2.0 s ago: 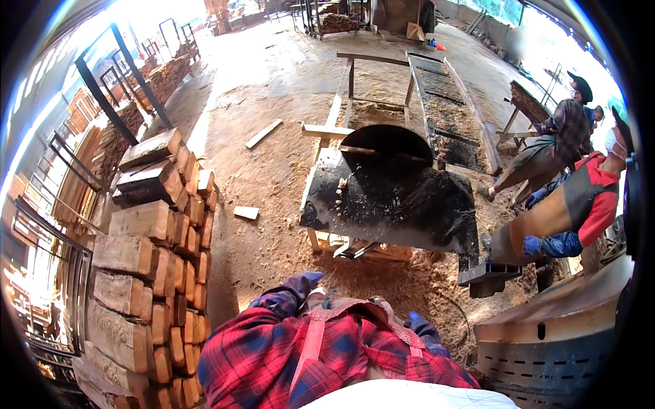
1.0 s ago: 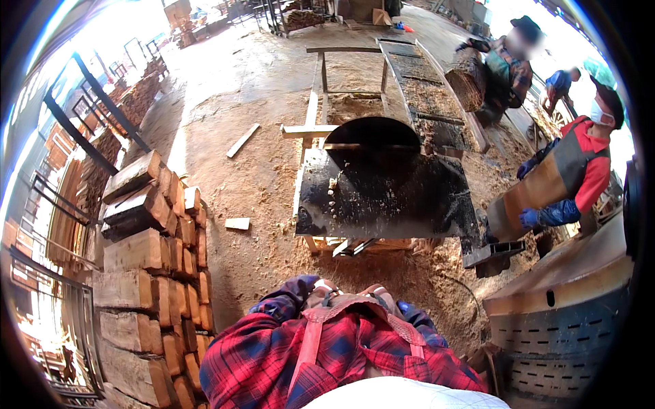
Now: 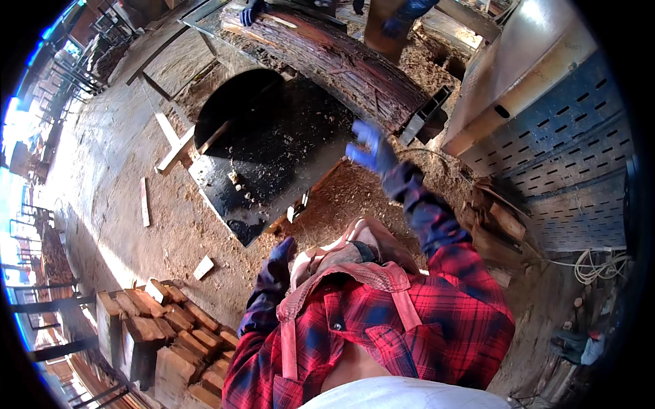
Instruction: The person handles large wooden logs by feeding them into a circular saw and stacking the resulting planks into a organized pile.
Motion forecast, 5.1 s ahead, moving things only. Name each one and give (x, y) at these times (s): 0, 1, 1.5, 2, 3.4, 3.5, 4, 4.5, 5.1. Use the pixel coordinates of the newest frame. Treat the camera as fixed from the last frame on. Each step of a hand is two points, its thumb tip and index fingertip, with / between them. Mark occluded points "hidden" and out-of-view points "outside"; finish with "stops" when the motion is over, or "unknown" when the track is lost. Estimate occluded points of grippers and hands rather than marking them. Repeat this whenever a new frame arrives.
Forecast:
bark-edged log slab with pale center: (343, 70) (339, 55) (331, 49) (302, 72) (223, 199) (225, 200) (373, 279) (468, 367) hidden
left hand: (295, 243)/(297, 247) (356, 97)/(361, 99) (362, 87)/(364, 92) (331, 110)/(334, 112) (238, 242)/(229, 237) (247, 241)/(229, 229) (318, 250)/(336, 244) (471, 336)/(469, 335) (304, 209)/(307, 201)
right hand: (350, 150)/(356, 128) (380, 54)/(375, 60) (379, 50)/(373, 62) (356, 67)/(351, 78) (260, 189)/(266, 175) (265, 197)/(271, 180) (384, 288)/(392, 260) (447, 379)/(448, 374) (361, 250)/(359, 245)

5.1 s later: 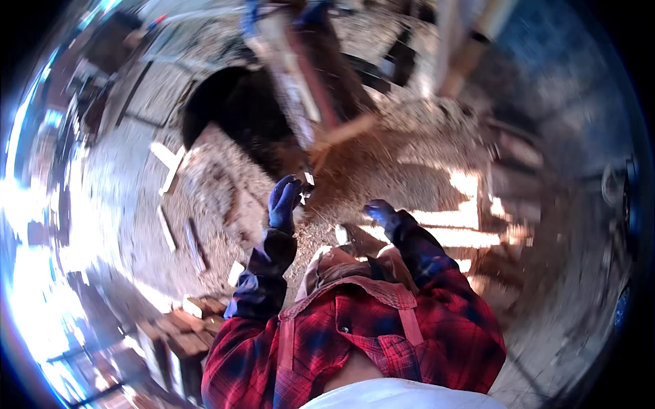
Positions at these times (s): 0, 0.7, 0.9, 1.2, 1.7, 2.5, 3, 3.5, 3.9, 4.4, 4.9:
wide flat sawn plank: hidden (314, 113) (332, 128) (342, 129) (244, 217) (211, 396) stops
sawdust-covered plank with dark knots: (220, 186) (220, 186) (220, 186) (220, 186) (220, 186) (220, 186) (255, 241) outside outside hidden hidden
left hand: (288, 190)/(291, 181) (304, 160)/(299, 155) (322, 179)/(316, 178) (336, 194)/(325, 191) (317, 321)/(285, 320) (259, 275)/(253, 271) (289, 284)/(278, 279) outside (379, 388)/(378, 385) (255, 340)/(251, 333) (270, 208)/(263, 201)
right hand: (368, 212)/(365, 208) (357, 136)/(356, 137) (388, 168)/(382, 165) (372, 106)/(363, 120) (235, 182)/(225, 190) (268, 189)/(262, 172) (305, 214)/(300, 220) outside outside (341, 242)/(332, 238) (374, 181)/(372, 180)

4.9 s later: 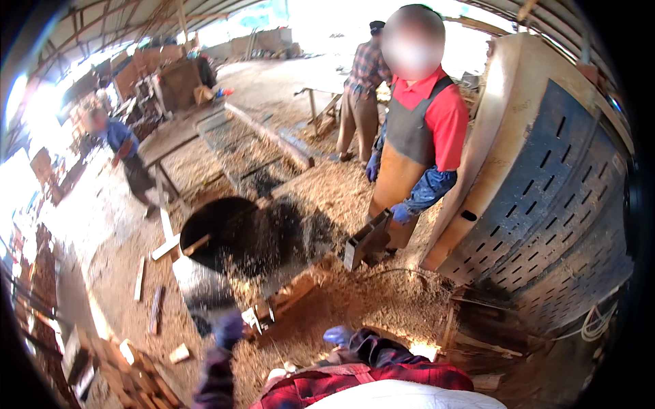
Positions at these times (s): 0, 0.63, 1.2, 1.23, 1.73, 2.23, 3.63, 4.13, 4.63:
left hand: (226, 324)/(224, 316) (252, 320)/(244, 311) (248, 313)/(240, 310) (249, 313)/(241, 310) (253, 311)/(246, 307) stops
right hand: (324, 341)/(324, 339) (280, 323)/(287, 327) (301, 312)/(309, 306) (305, 312)/(312, 307) (344, 344)/(346, 342) (337, 335)/(339, 333) (344, 335)/(344, 331) (338, 340)/(336, 332) (346, 339)/(346, 332)

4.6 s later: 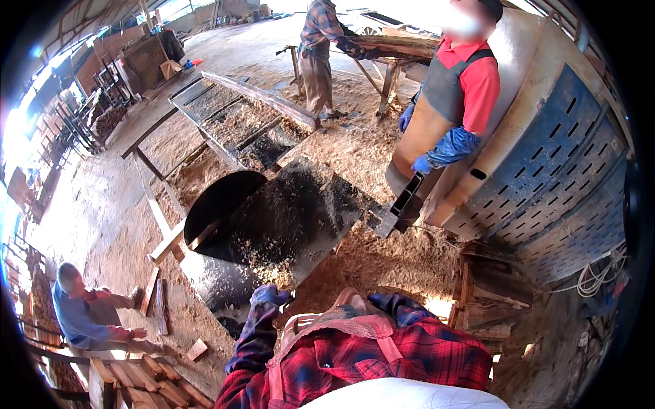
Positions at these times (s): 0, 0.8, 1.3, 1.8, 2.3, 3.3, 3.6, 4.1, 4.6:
bark-edged slab with tan cut face: (394, 47) (394, 47) hidden hidden hidden (310, 181) (329, 193) (340, 203) (330, 223)
left hand: (285, 293)/(275, 296) (280, 294)/(270, 298) (281, 294)/(271, 298) (284, 296)/(274, 299) (282, 298)/(274, 300) (298, 296)/(296, 299) (342, 288)/(341, 294) (356, 256)/(362, 261) (333, 277)/(341, 279)
right hand: (370, 306)/(367, 299) (364, 307)/(364, 303) (362, 306)/(360, 299) (339, 286)/(337, 282) (311, 290)/(310, 279) (353, 153)/(345, 157) (354, 162)/(351, 168) (352, 172)/(350, 177) (323, 197)/(320, 194)

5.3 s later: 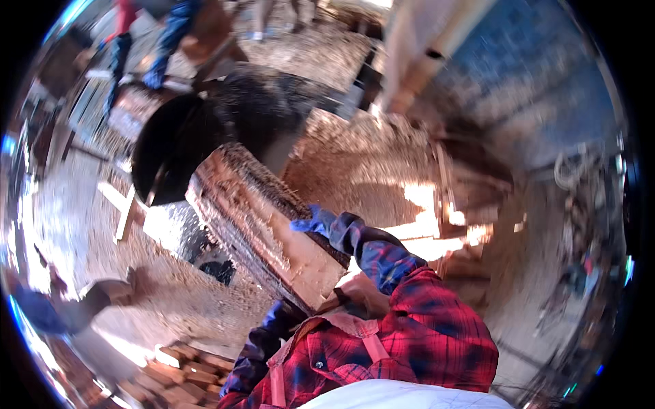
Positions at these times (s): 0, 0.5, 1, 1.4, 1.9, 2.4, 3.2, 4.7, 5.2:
bark-edged slab with tan cut face: (268, 227) (345, 235) (462, 246) (462, 246) (462, 246) (462, 246) hidden hidden hidden
short reddish bark slab: (135, 110) (135, 110) (135, 110) (135, 110) (282, 168) (446, 294) (490, 288) hidden hidden
left hand: (267, 290)/(278, 282) (375, 215)/(381, 215) (366, 241)/(364, 235) (232, 201)/(220, 196) (277, 234)/(280, 237) (467, 238)/(464, 243) (339, 254)/(337, 258) (245, 246)/(237, 255) (244, 251)/(241, 254)
right hand: (293, 227)/(287, 211) (411, 287)/(412, 278) (453, 277)/(451, 277) (342, 185)/(342, 179) (326, 213)/(325, 208) (435, 351)/(440, 339) (396, 276)/(399, 263) (325, 200)/(331, 197) (338, 212)/(339, 207)

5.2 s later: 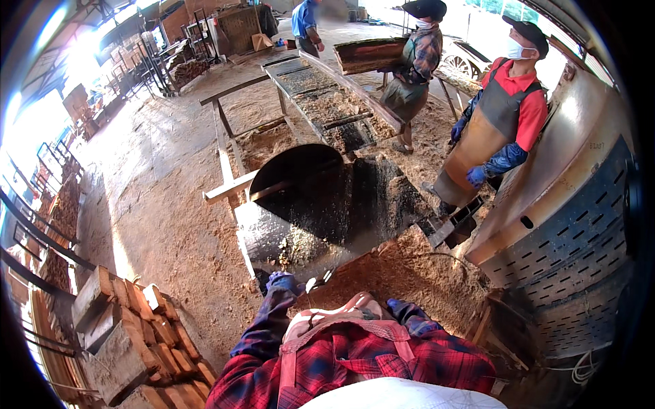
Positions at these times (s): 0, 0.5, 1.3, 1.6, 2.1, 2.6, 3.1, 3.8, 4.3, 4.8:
thick dark log with red stripe: (370, 55) (370, 55) (370, 55) (379, 162) (387, 167) (391, 172) (381, 184) (356, 200) (331, 218) (280, 247)
left hand: (298, 285)/(293, 286) (301, 287)/(287, 281) (296, 279)/(285, 278) (320, 249)/(314, 246) (410, 218)/(384, 213) (417, 221)/(385, 215) (401, 232)/(370, 223) (373, 265)/(345, 247) (339, 282)/(318, 264) (293, 321)/(276, 299)
right hand: (384, 312)/(387, 309) (377, 308)/(380, 302) (362, 281)/(362, 278) (409, 181)/(406, 173) (439, 176)/(437, 176) (441, 181)/(440, 182) (435, 186)/(435, 188) (416, 195)/(418, 196) (362, 201)/(361, 202) (312, 247)/(316, 239)

